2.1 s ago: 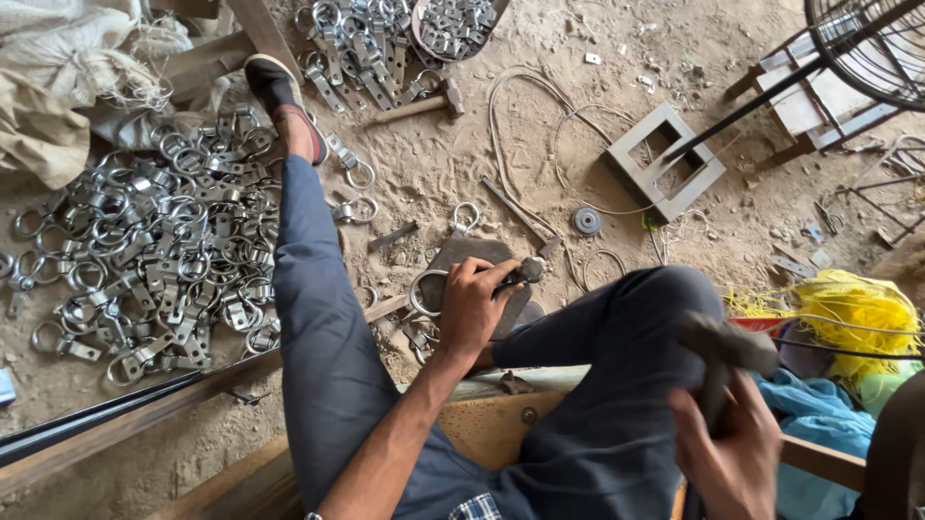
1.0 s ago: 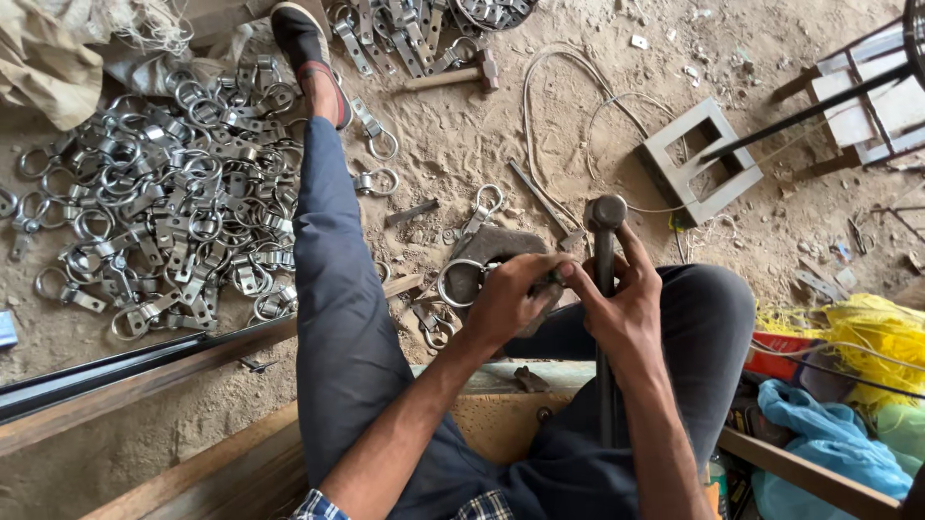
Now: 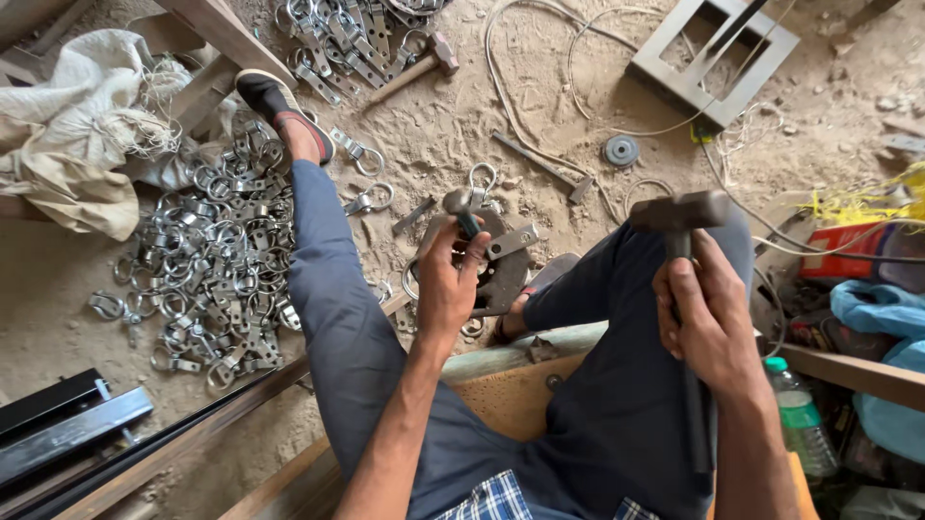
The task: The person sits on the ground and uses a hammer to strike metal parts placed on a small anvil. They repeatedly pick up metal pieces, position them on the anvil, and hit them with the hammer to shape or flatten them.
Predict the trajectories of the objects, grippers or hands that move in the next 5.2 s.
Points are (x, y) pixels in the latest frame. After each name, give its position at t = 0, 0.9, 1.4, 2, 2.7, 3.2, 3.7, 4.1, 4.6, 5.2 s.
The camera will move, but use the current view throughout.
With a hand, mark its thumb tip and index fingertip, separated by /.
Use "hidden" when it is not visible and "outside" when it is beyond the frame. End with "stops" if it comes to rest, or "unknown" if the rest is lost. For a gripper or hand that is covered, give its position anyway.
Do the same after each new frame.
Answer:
dark metal-handled hammer: (681, 267) (668, 260) (614, 255) (570, 219) (553, 227) (555, 228) (551, 233) (553, 233) (549, 232) (613, 296)
small steel punch tool: (464, 215) (481, 245) (506, 240) (526, 236) (514, 242) (515, 242) (510, 243) stops
left hand: (491, 239)/(482, 230) (507, 249)/(498, 236) (515, 252)/(504, 228) (523, 268)/(502, 234) (515, 262)/(503, 237) (517, 262)/(504, 239) (517, 261)/(504, 236) (515, 261)/(502, 236) (515, 256)/(506, 231) (517, 255)/(505, 227)
right hand: (677, 255)/(664, 259) (657, 253)/(658, 205) (575, 260)/(596, 208) (524, 219)/(551, 176) (515, 228)/(541, 184) (512, 231)/(544, 180) (508, 233)/(533, 191) (510, 230)/(539, 184) (511, 228)/(534, 197) (617, 293)/(593, 304)

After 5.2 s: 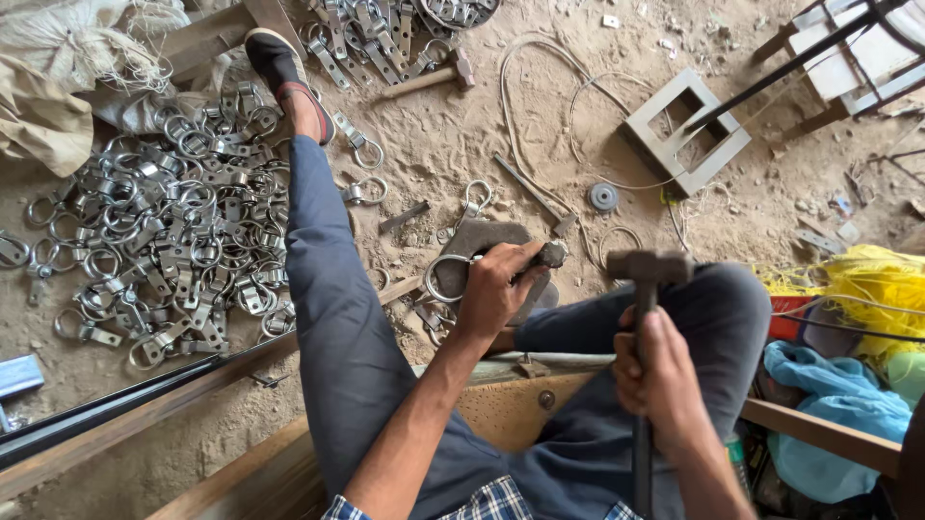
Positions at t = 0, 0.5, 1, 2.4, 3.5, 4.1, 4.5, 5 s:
dark metal-handled hammer: (645, 318) (720, 288) (705, 400) (705, 394) (707, 399) (702, 397) (705, 389) (769, 306)
small steel punch tool: (542, 259) (545, 251) (521, 264) (509, 267) (504, 266) (513, 267) (529, 263) (534, 264)
left hand: (548, 269)/(543, 241) (548, 264)/(542, 238) (537, 270)/(531, 258) (536, 266)/(529, 249) stops
right hand: (651, 315)/(622, 323) (665, 310)/(669, 311) (733, 424)/(702, 403) (731, 403)/(687, 406) (735, 406)/(686, 410) (730, 397)/(683, 408) (711, 403)/(682, 397) (680, 359)/(679, 344)

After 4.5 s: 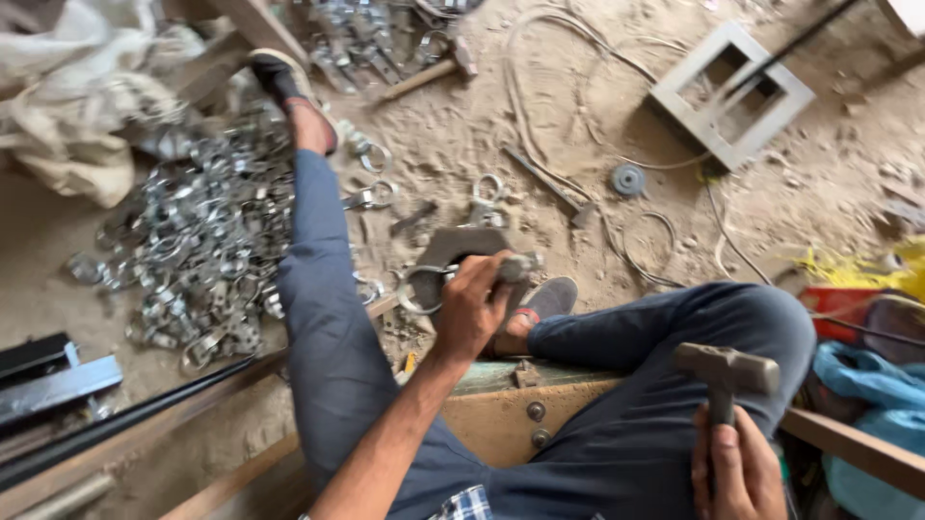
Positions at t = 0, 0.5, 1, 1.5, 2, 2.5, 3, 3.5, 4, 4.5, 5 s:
dark metal-handled hammer: (721, 407) (765, 332) (630, 368) (733, 396) (717, 393) (710, 400) (624, 370) (570, 275) (663, 331) (577, 293) (573, 292)
small steel punch tool: (509, 270) (520, 268) (524, 265) (486, 267) (496, 267) (513, 257) (536, 255) (527, 261) (416, 236) (367, 253) (384, 248)
steel ring with strap bracket: (448, 280) (448, 280) (448, 280) (448, 280) (448, 280) (448, 280) (448, 280) (448, 280) (448, 280) (469, 284) (477, 278)
left hand: (515, 281)/(515, 250) (524, 279)/(518, 252) (530, 276)/(523, 248) (509, 270)/(506, 253) (519, 270)/(517, 252) (526, 268)/(522, 246) (532, 271)/(531, 246) (534, 271)/(529, 245) (429, 258)/(446, 251) (368, 269)/(406, 264) (384, 261)/(405, 267)
right hand: (725, 425)/(696, 414) (658, 388)/(659, 369) (635, 412)/(643, 385) (750, 418)/(708, 407) (733, 407)/(689, 410) (722, 409)/(683, 411) (627, 388)/(620, 394) (579, 305)/(591, 305) (635, 322)/(645, 341) (552, 302)/(563, 294) (547, 311)/(559, 299)

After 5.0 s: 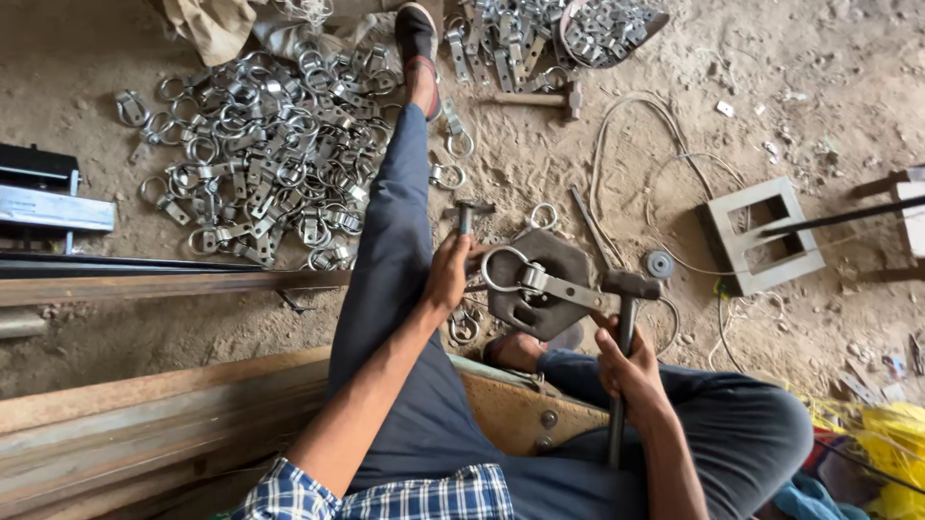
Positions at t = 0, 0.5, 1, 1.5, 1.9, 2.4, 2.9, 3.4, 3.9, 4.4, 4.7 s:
dark metal-handled hammer: (626, 329) (632, 323) (634, 323) (634, 323) (637, 324) (637, 323) (633, 323) (668, 351) (640, 373) (687, 475) (695, 464)
small steel punch tool: (465, 222) (477, 266) (548, 294) (565, 292) (575, 293) (587, 297) (592, 299) (589, 304) (584, 305) (570, 281) (557, 274)
left hand: (463, 233)/(474, 247) (494, 267)/(490, 262) (575, 306)/(583, 291) (584, 309)/(590, 300) (593, 310)/(598, 297) (599, 320)/(585, 299) (600, 320)/(590, 299) (595, 321)/(591, 296) (587, 320)/(592, 292) (580, 300)/(585, 285) (576, 292)/(582, 279)
right hand: (598, 336)/(606, 331) (604, 315)/(613, 324) (608, 315)/(616, 327) (606, 315)/(616, 324) (609, 316)/(617, 324) (609, 317)/(613, 324) (606, 315)/(612, 325) (670, 365)/(652, 367) (634, 405)/(626, 408) (705, 491)/(681, 470) (711, 498)/(694, 473)

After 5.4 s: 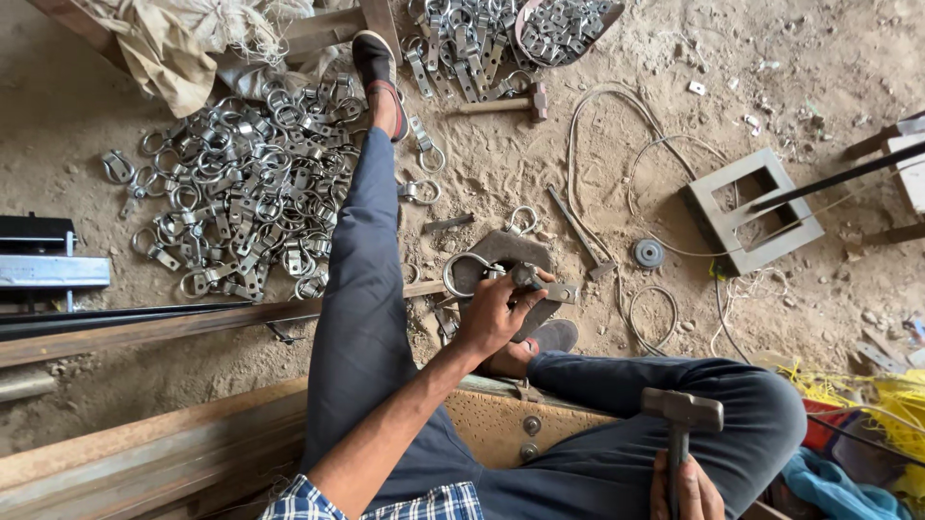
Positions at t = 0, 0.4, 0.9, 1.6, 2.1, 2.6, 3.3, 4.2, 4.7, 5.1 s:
dark metal-handled hammer: (679, 442) (673, 443) (668, 441) (610, 328) (683, 455) (692, 457) (642, 394) (679, 459) (670, 458) (633, 397)
small steel punch tool: (522, 277) (540, 285) (550, 289) (563, 277) (524, 272) (527, 282) (559, 298) (525, 267) (539, 273) (563, 289)
left hand: (544, 294)/(550, 281) (558, 300)/(551, 283) (554, 302)/(553, 278) (558, 289)/(561, 283) (542, 283)/(549, 273) (547, 296)/(551, 278) (559, 307)/(563, 286) (542, 281)/(544, 275) (551, 288)/(549, 278) (560, 299)/(563, 272)
right hand: (697, 466)/(666, 453) (691, 461)/(656, 455) (676, 456)/(644, 459) (601, 362)/(627, 336) (699, 469)/(657, 463) (710, 472)/(663, 469) (640, 424)/(639, 429) (672, 491)/(663, 473) (683, 496)/(663, 470) (631, 430)/(623, 433)

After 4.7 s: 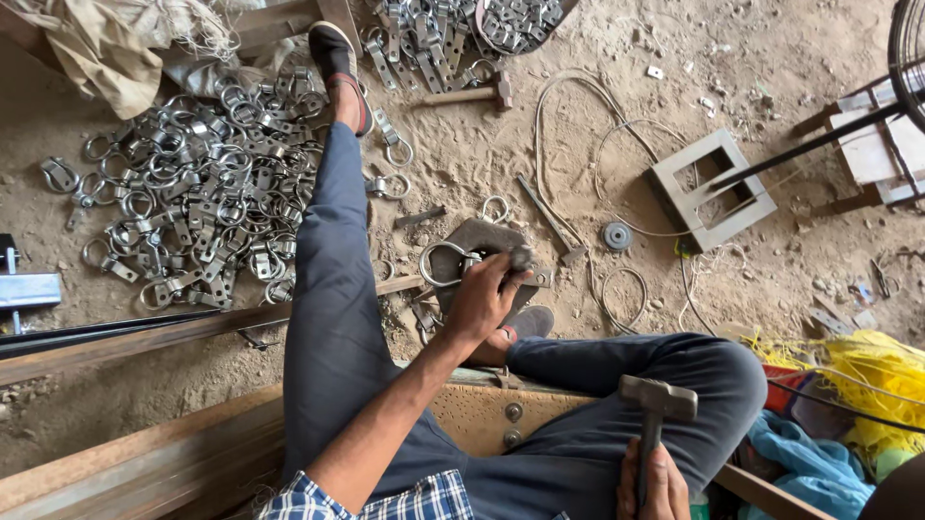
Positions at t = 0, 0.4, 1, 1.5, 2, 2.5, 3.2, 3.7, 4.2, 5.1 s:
dark metal-handled hammer: (652, 430) (615, 375) (613, 422) (654, 428) (644, 435) (617, 411) (623, 325) (703, 416) (692, 412) (689, 415)
small steel punch tool: (517, 260) (543, 275) (548, 279) (505, 261) (513, 258) (540, 266) (538, 258) (491, 267) (509, 271) (547, 263)
left hand: (530, 274)/(528, 264) (540, 284)/(542, 257) (544, 289)/(547, 273) (530, 273)/(531, 260) (533, 270)/(530, 257) (541, 275)/(544, 255) (536, 271)/(532, 245) (520, 278)/(520, 260) (530, 282)/(528, 266) (540, 278)/(539, 255)
right hand: (666, 466)/(646, 443) (615, 407)/(606, 411) (614, 385)/(602, 386) (682, 455)/(633, 455) (674, 459)/(622, 464) (627, 445)/(616, 431) (638, 341)/(609, 372) (715, 435)/(675, 439) (707, 430)/(666, 438) (632, 342)/(632, 348)

